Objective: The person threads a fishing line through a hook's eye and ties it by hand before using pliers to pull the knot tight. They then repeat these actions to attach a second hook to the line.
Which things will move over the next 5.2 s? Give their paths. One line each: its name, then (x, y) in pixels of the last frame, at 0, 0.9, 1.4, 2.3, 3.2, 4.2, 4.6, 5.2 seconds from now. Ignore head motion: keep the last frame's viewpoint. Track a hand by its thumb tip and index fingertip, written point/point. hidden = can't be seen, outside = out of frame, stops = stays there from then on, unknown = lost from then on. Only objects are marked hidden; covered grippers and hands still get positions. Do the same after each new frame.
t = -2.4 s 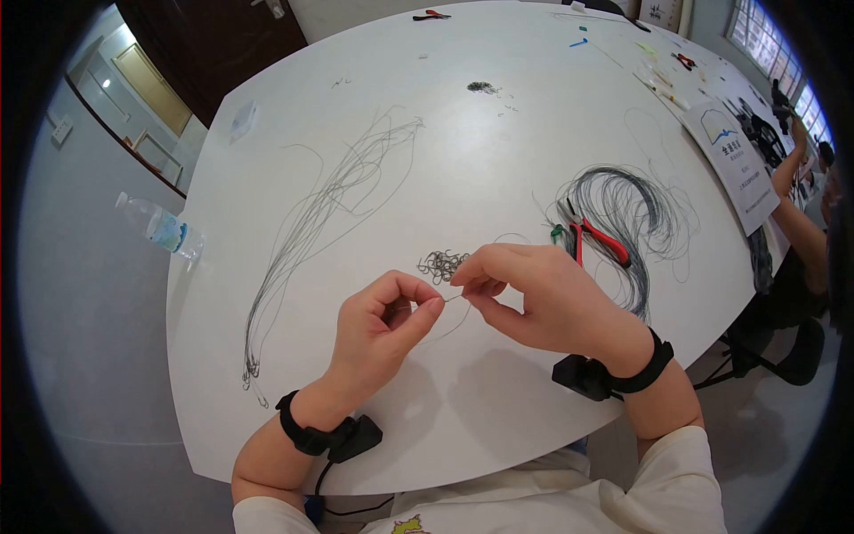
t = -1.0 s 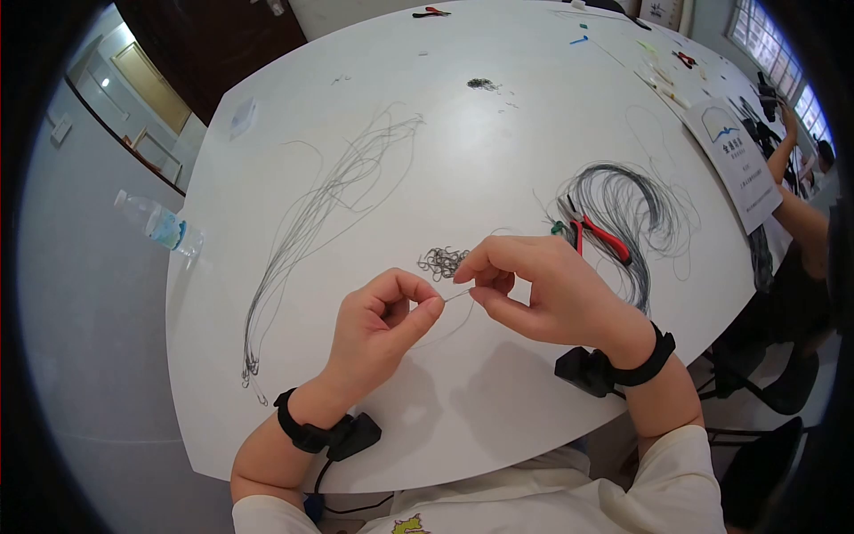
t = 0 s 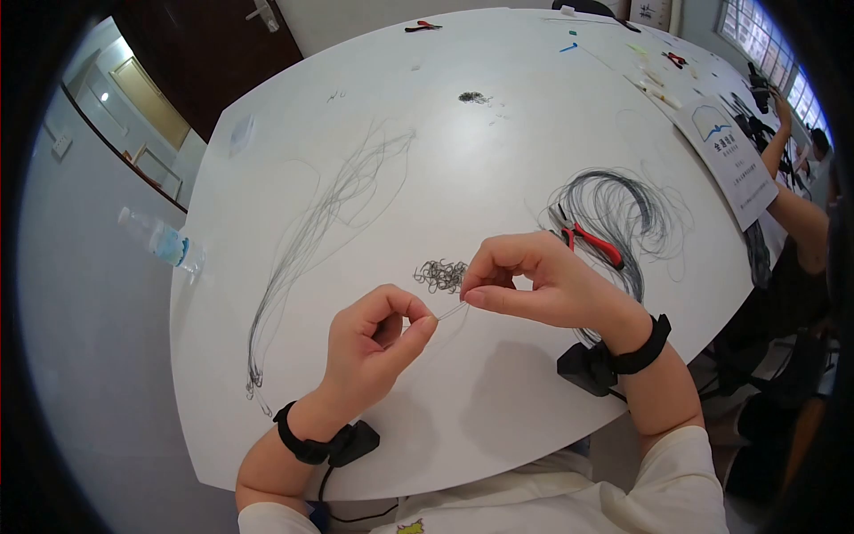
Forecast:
small metal fishing hook: (436, 320) (428, 320) (422, 316) (414, 306) (407, 305) (437, 329) (418, 323) (425, 322)
single strand of fishing line: (451, 311) (440, 311) (426, 318) (427, 311) (416, 319) (432, 317) (419, 320) (427, 322)
left hand: (422, 323)/(417, 324) (414, 322)/(406, 324) (408, 318)/(401, 321) (400, 310)/(401, 309) (400, 310)/(388, 314) (423, 331)/(419, 330) (409, 326)/(403, 324) (413, 320)/(415, 316)
right hand: (475, 298)/(473, 296) (456, 303)/(455, 297) (436, 322)/(435, 317) (462, 320)/(459, 324) (431, 336)/(439, 335) (443, 302)/(445, 296) (428, 316)/(433, 316) (450, 318)/(449, 322)

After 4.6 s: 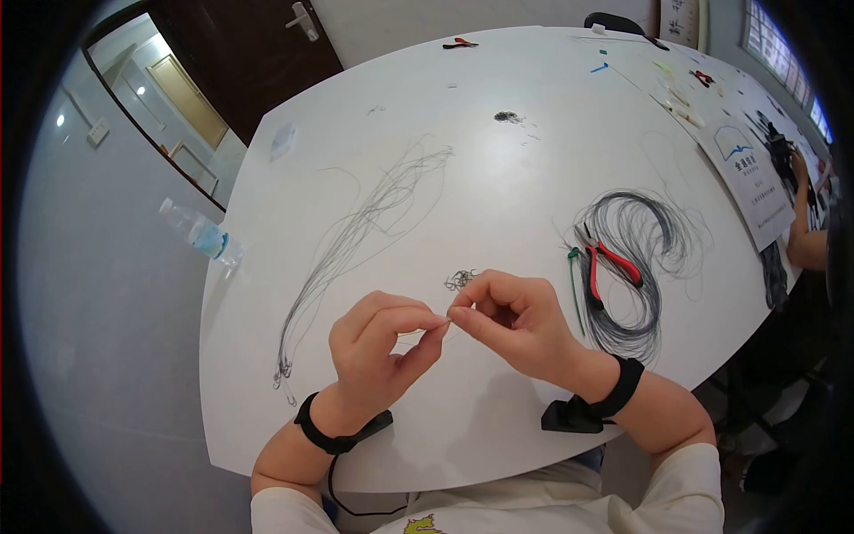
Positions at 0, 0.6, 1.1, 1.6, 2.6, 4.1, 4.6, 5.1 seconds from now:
small metal fishing hook: (447, 322) (453, 321) (458, 321) (440, 304) (454, 320) (451, 303) (451, 306) (439, 299)
left hand: (438, 324)/(433, 321) (442, 319)/(445, 315) (444, 325)/(444, 320) (431, 311)/(427, 305) (443, 324)/(437, 322) (435, 300)/(435, 283) (441, 313)/(435, 312) (431, 304)/(425, 304)
right hand: (456, 316)/(460, 317) (476, 318)/(474, 321) (468, 305)/(476, 303) (463, 345)/(461, 342) (450, 330)/(454, 328) (466, 305)/(462, 309) (462, 311)/(462, 310) (455, 320)/(460, 320)

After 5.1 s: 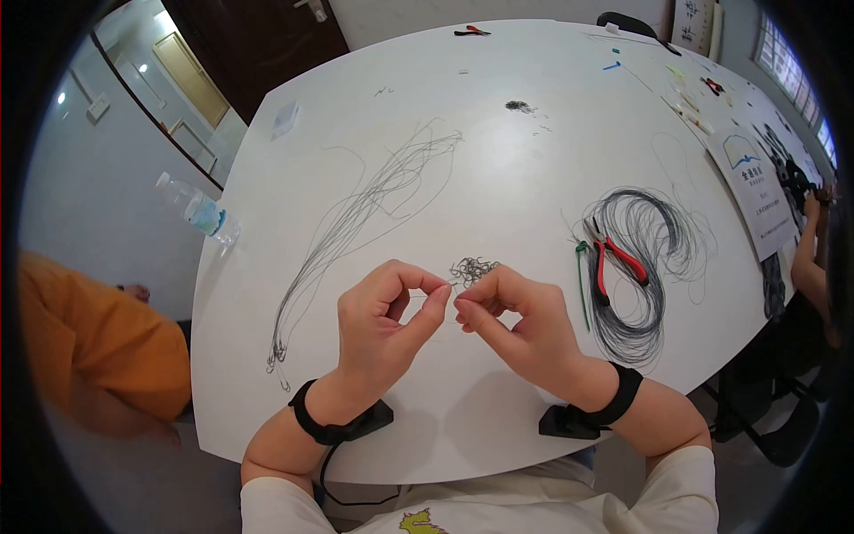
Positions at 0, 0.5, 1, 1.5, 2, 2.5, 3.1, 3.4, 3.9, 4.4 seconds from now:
small metal fishing hook: (450, 286) (463, 300) (459, 298) (460, 296) (472, 309) (451, 288) (476, 314) (460, 300) (449, 286) (462, 309)
single strand of fishing line: (454, 295) (468, 312) (469, 317) (457, 307) (471, 302) (448, 309) (476, 299) (470, 329) (451, 305) (466, 339)
left hand: (440, 291)/(434, 290) (449, 304)/(448, 302) (443, 302)/(444, 300) (444, 299)/(444, 298) (454, 310)/(456, 308) (436, 297)/(435, 294) (459, 315)/(461, 313) (449, 308)/(447, 303) (433, 296)/(430, 292) (452, 308)/(453, 306)
right hand: (464, 308)/(470, 308) (486, 302)/(487, 294) (470, 300)/(473, 297) (480, 317)/(481, 317) (477, 299)/(484, 294) (470, 327)/(473, 328) (483, 284)/(489, 280) (471, 303)/(472, 301) (473, 319)/(479, 320) (490, 316)/(489, 314)

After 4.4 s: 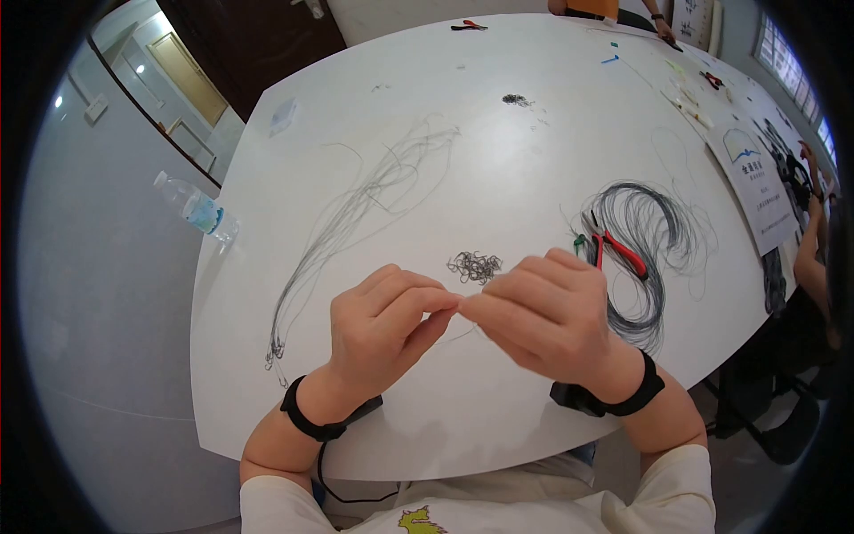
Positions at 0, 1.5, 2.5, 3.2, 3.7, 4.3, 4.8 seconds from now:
red-and-black pliers: (606, 243) (606, 243) (608, 243) (595, 196) (487, 264) (469, 268) (466, 268)
small metal fishing hook: (458, 303) (270, 241) (429, 286) (419, 262) (413, 259) stops
single strand of fishing line: (462, 334) (407, 282) (447, 293) (431, 262) (428, 262) (423, 259) (418, 257)
left hand: (448, 303)/(449, 301) (263, 253)/(284, 246) (417, 287)/(416, 288) (408, 270)/(403, 269) (400, 266)/(395, 266) stops
right hand: (485, 310)/(484, 308) (477, 286)/(490, 284) (598, 273)/(626, 244) (613, 213)/(622, 198) (524, 291)/(509, 248) (504, 286)/(498, 252) (504, 288)/(495, 252)

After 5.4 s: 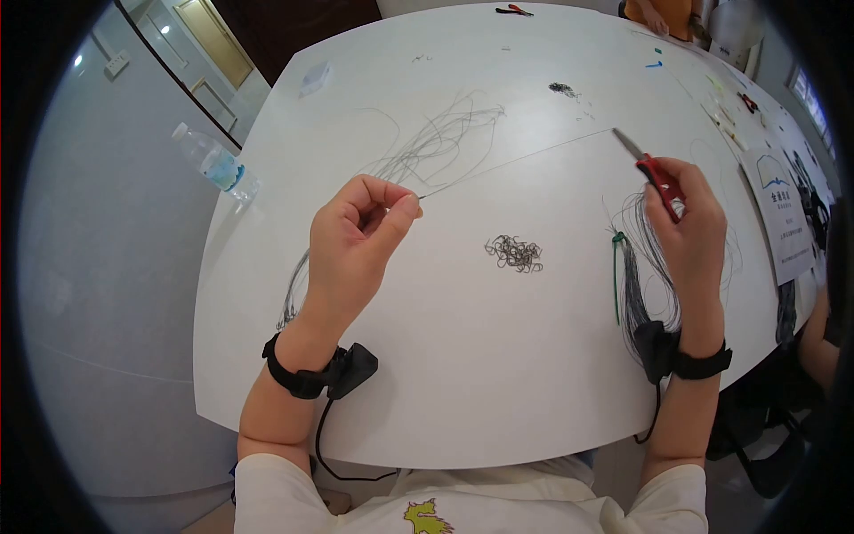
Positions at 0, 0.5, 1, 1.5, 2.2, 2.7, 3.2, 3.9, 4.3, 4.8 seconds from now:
red-and-black pliers: (651, 170) (708, 164) (727, 172) (746, 191) (738, 201) (556, 246) (535, 255) (537, 247) (535, 252) (558, 232)
small metal fishing hook: (420, 198) (419, 197) (411, 193) (405, 190) (406, 190) (462, 240) (464, 240) (459, 236) (460, 234) (498, 273)
single strand of fishing line: (516, 159) (551, 153) (560, 152) (568, 159) (568, 166) (480, 243) (552, 219) (472, 233) (473, 232) (602, 214)
left hand: (409, 202)/(406, 206) (410, 199)/(410, 200) (405, 195)/(405, 198) (401, 191)/(401, 193) (398, 193)/(397, 197) (448, 244)/(443, 243) (456, 243)/(449, 247) (448, 241)/(444, 237) (451, 239)/(444, 237) (477, 276)/(480, 269)
right hand: (650, 190)/(658, 166) (708, 178)/(713, 167) (724, 182)/(730, 174) (741, 198)/(749, 194) (734, 205)/(743, 204) (580, 268)/(575, 227) (556, 279)/(554, 244) (556, 272)/(555, 239) (553, 276)/(556, 248) (545, 281)/(543, 246)

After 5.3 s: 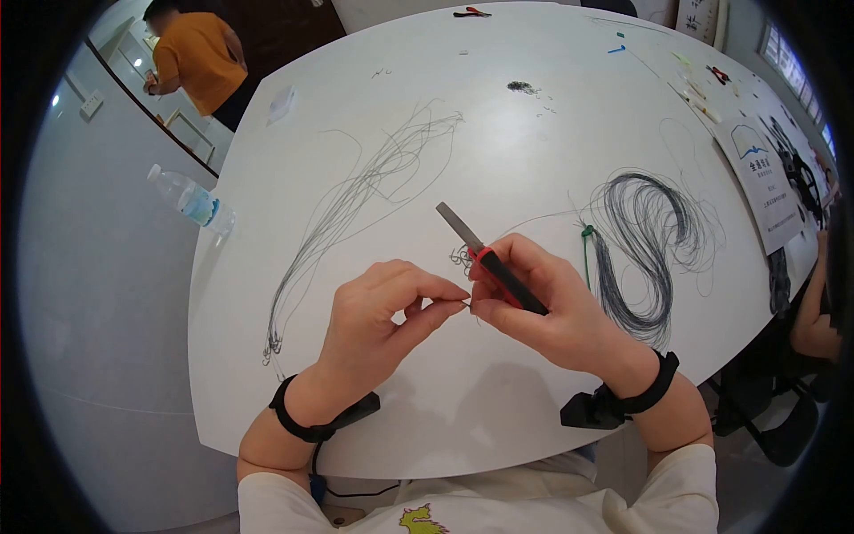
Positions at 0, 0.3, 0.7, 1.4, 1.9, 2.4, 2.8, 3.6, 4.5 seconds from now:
red-and-black pliers: (486, 258) (493, 246) (486, 255) (508, 277) (507, 281) (507, 280) (502, 274) (498, 273) (619, 205)
small metal fishing hook: (467, 303) (465, 294) (463, 296) (454, 299) (454, 301) (452, 297) (445, 282) (452, 296) hidden
left hand: (450, 309)/(454, 297) (440, 286)/(450, 273) (446, 290)/(449, 295) (442, 299)/(438, 302) (442, 302)/(438, 304) (441, 295)/(440, 300) (437, 282)/(448, 284) (444, 298)/(442, 296) (428, 278)/(446, 272)
right hand: (480, 308)/(476, 280) (480, 303)/(475, 276) (480, 300)/(476, 272) (546, 288)/(510, 260) (539, 291)/(510, 265) (537, 288)/(512, 267) (533, 282)/(510, 260) (521, 291)/(505, 263) (462, 284)/(461, 263)

